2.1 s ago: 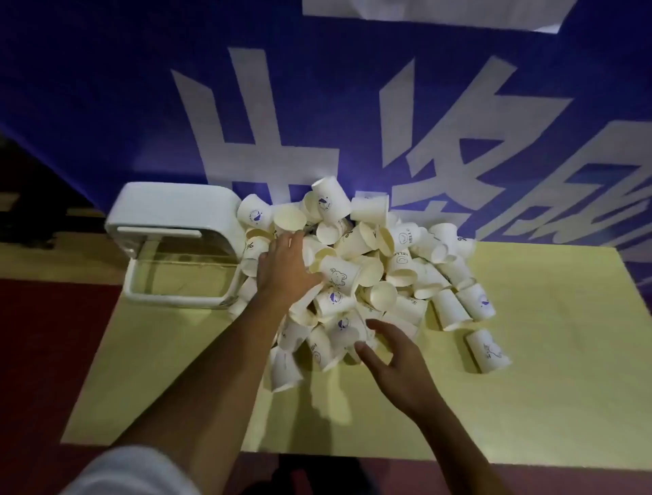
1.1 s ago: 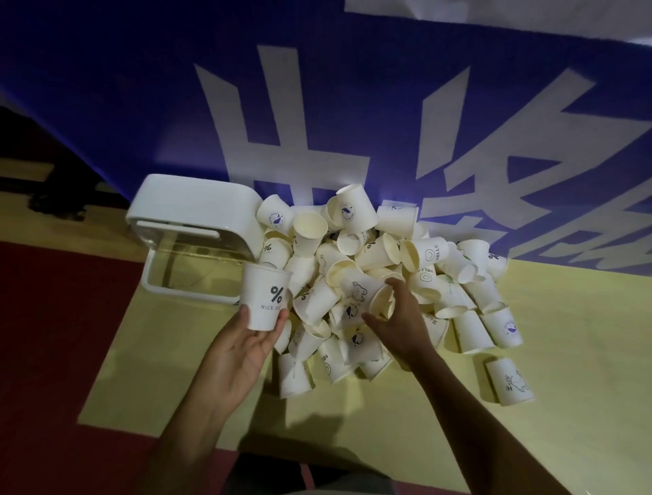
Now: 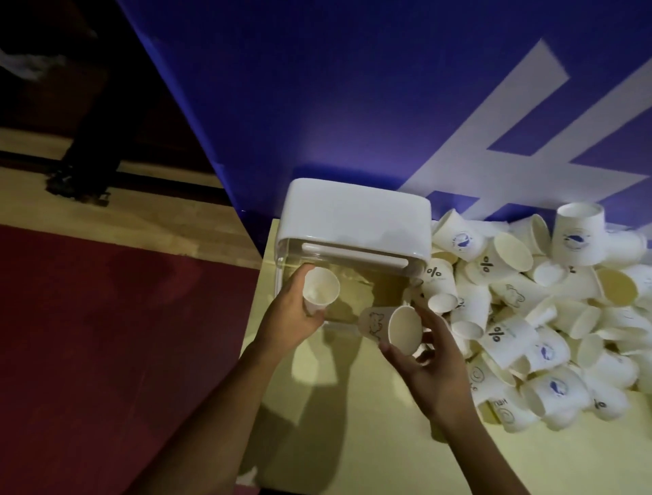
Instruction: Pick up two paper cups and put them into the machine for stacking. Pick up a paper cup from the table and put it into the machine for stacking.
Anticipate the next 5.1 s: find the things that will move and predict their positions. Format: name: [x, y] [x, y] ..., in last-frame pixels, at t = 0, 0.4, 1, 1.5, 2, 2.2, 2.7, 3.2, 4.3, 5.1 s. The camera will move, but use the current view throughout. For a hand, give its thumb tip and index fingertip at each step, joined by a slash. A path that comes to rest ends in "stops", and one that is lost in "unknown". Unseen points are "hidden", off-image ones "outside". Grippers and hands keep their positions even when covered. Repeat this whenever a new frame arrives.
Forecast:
white paper cup with percent sign: [320, 289] [323, 293] [311, 297] [300, 297] hidden hidden hidden [322, 297] stops
white paper cup with animal drawing: [392, 327] [376, 317] [335, 298] [317, 289] stops
white paper cup with percent sign: [507, 340] [507, 340] [507, 340] [507, 340] [507, 340] [507, 340] [507, 340] [513, 344] [477, 348] [290, 304]
white paper cup with blue logo: [555, 391] [555, 391] [555, 391] [555, 391] [555, 391] [555, 391] [555, 391] [555, 391] [576, 402] [395, 357]
left hand: [325, 314]/[315, 267] [327, 317]/[320, 275] [320, 321]/[308, 269] [313, 316]/[312, 282] [314, 312]/[315, 280] [313, 309]/[313, 280] [367, 338]/[363, 313] [539, 379]/[517, 327] [506, 363]/[480, 332] [311, 331]/[291, 282]
right hand: [381, 347]/[411, 309] [367, 335]/[396, 302] [320, 316]/[353, 276] [301, 308]/[326, 264] [309, 312]/[319, 273] [310, 310]/[317, 272] [382, 350]/[388, 327] [558, 456]/[557, 443] [597, 393]/[598, 396] [376, 373]/[407, 339]

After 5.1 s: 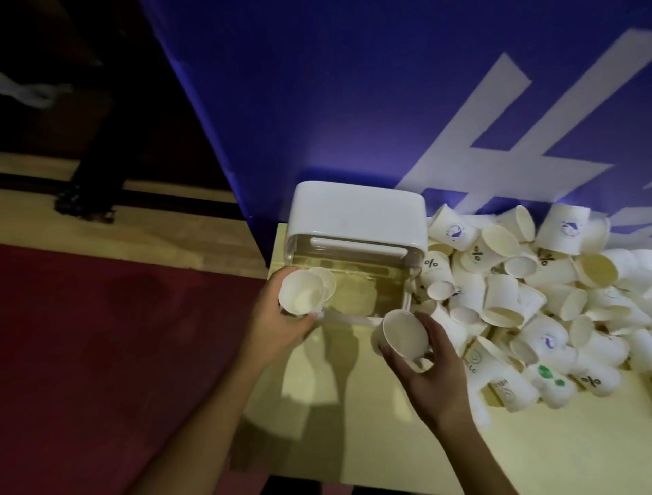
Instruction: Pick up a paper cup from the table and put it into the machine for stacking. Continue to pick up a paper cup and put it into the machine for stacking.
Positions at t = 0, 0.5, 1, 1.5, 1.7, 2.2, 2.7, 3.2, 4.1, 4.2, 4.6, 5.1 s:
white paper cup with percent sign: [302, 293] [320, 283] [320, 286] hidden hidden hidden hidden hidden hidden hidden hidden hidden
white paper cup with blue logo: [400, 335] [394, 325] [348, 292] [320, 281] [317, 287] [316, 285] [316, 285] [316, 285] [316, 285] [316, 285] [316, 285] hidden
white paper cup with HELLO smiley: [483, 362] [483, 362] [483, 362] [483, 362] [483, 362] [483, 362] [483, 362] [491, 355] [510, 385] [504, 384] [419, 350] [308, 286]
white paper cup with green leaves: [550, 384] [550, 384] [550, 384] [550, 384] [550, 384] [550, 384] [550, 384] [550, 384] [601, 415] [620, 422] [512, 376] [371, 328]
left hand: [322, 316]/[303, 272] [329, 305]/[317, 262] [327, 306]/[315, 267] [321, 309]/[317, 267] [322, 309]/[315, 274] [316, 307]/[310, 266] [471, 375]/[474, 340] [517, 370]/[488, 343] [540, 414]/[518, 370] [533, 415]/[512, 369] [445, 379]/[424, 329] [325, 308]/[303, 270]
right hand: [383, 348]/[410, 317] [377, 336]/[403, 309] [333, 309]/[358, 277] [304, 297]/[326, 262] [314, 298]/[324, 264] [318, 292]/[339, 259] [486, 406]/[489, 388] [594, 458]/[589, 442] [584, 431]/[617, 402] [599, 434]/[631, 406] [494, 395]/[520, 351] [354, 349]/[383, 309]

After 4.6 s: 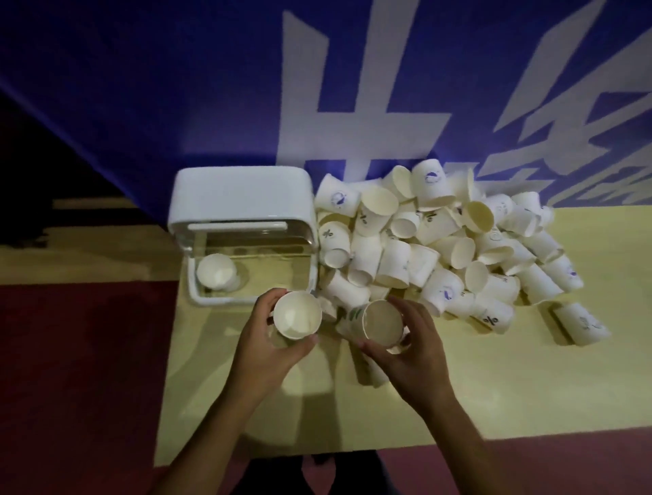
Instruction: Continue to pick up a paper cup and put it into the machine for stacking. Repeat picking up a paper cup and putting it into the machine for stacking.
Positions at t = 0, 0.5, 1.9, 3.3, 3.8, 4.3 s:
white paper cup with HELLO smiley: [296, 315] [186, 272] hidden hidden hidden hidden
white paper cup with green leaves: [375, 324] [241, 302] [205, 269] [212, 270] stops
left hand: [318, 338]/[292, 294] [203, 291]/[177, 257] [217, 295]/[208, 257] [228, 295]/[222, 278] [468, 305]/[444, 271] [465, 306]/[457, 270]
right hand: [358, 344]/[386, 299] [224, 325]/[256, 282] [189, 284]/[214, 247] [267, 295]/[273, 275] [470, 359]/[466, 346] [571, 359]/[581, 349]

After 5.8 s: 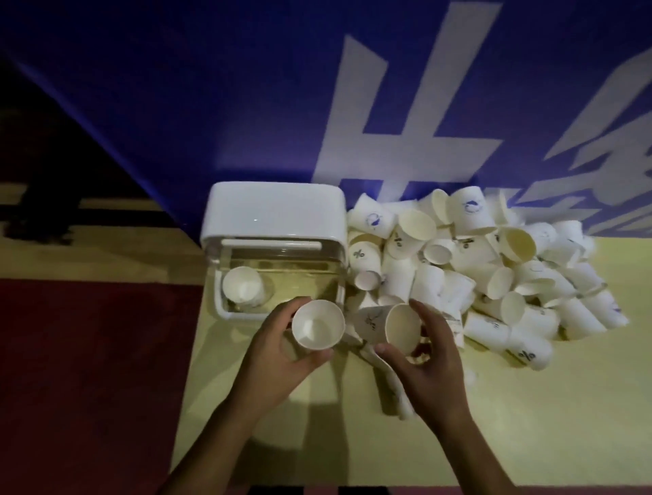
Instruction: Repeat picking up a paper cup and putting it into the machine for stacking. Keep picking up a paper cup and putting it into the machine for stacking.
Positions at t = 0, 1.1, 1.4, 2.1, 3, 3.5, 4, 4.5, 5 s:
white paper cup with blue logo: [318, 325] [241, 287] hidden hidden hidden hidden hidden hidden hidden
white paper cup with animal drawing: [388, 327] [261, 289] [236, 285] [243, 280] [237, 283] stops
white paper cup with HELLO smiley: [526, 242] [526, 242] [526, 242] [526, 242] [526, 242] [526, 242] [526, 242] [537, 236] [543, 287]
white paper cup with blue logo: [606, 308] [606, 308] [606, 308] [606, 308] [606, 308] [606, 308] [606, 308] [606, 308] [598, 298]
left hand: [332, 353]/[311, 301] [249, 301]/[233, 270] [238, 308]/[234, 272] [239, 302]/[235, 267] [235, 306]/[225, 267] [331, 314]/[325, 285] [517, 291]/[515, 248] [532, 262]/[530, 227] [561, 311]/[542, 258]
right hand: [376, 346]/[409, 302] [239, 311]/[273, 269] [211, 306]/[240, 263] [233, 299]/[240, 258] [227, 297]/[246, 256] [363, 349]/[368, 330] [510, 403]/[511, 388] [584, 381]/[578, 369] [594, 301]/[609, 288]

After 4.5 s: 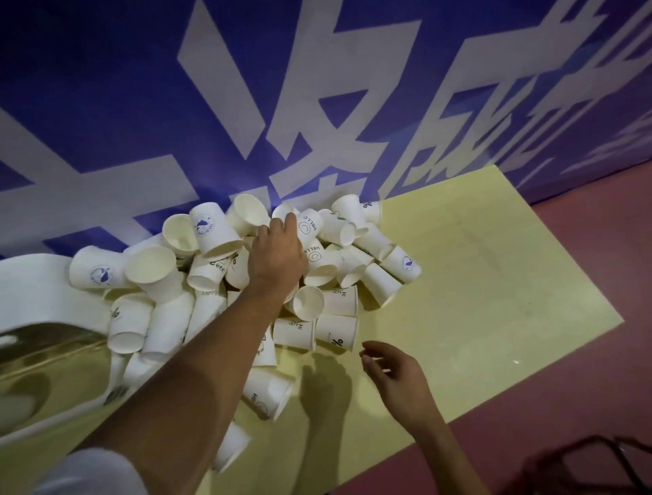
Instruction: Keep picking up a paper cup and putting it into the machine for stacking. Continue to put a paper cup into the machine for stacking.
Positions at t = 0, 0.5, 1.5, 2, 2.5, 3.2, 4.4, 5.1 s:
white paper cup with HELLO smiley: [304, 227] [302, 283] [138, 377] outside outside outside hidden hidden
white paper cup with blue logo: [401, 264] [399, 257] [232, 341] outside outside outside outside outside
left hand: [305, 254]/[291, 221] [319, 302]/[288, 255] [163, 402]/[129, 346] outside outside outside outside [292, 302]/[283, 255]
right hand: [364, 359]/[361, 347] [392, 263]/[407, 244] [212, 376]/[239, 321] outside outside outside [11, 445]/[41, 415] [319, 356]/[315, 351]

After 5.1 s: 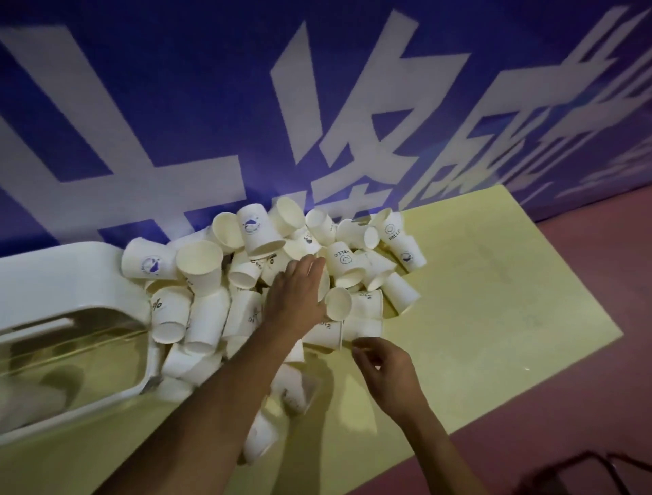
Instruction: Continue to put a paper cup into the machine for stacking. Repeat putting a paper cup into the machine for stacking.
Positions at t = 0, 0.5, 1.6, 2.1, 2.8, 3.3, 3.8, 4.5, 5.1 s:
white paper cup: [318, 281] [317, 283] [278, 297] [13, 412] outside outside outside hidden hidden
white paper cup with green leaves: hidden hidden [339, 268] [58, 370] outside outside outside outside outside
left hand: [328, 300]/[321, 255] [314, 303]/[318, 269] [299, 309]/[270, 274] [32, 437]/outside outside outside outside outside [77, 400]/[80, 358]
right hand: [356, 351]/[351, 347] [384, 295]/[383, 292] [330, 287]/[344, 255] [105, 384]/[116, 333] outside outside outside outside [138, 405]/[150, 379]

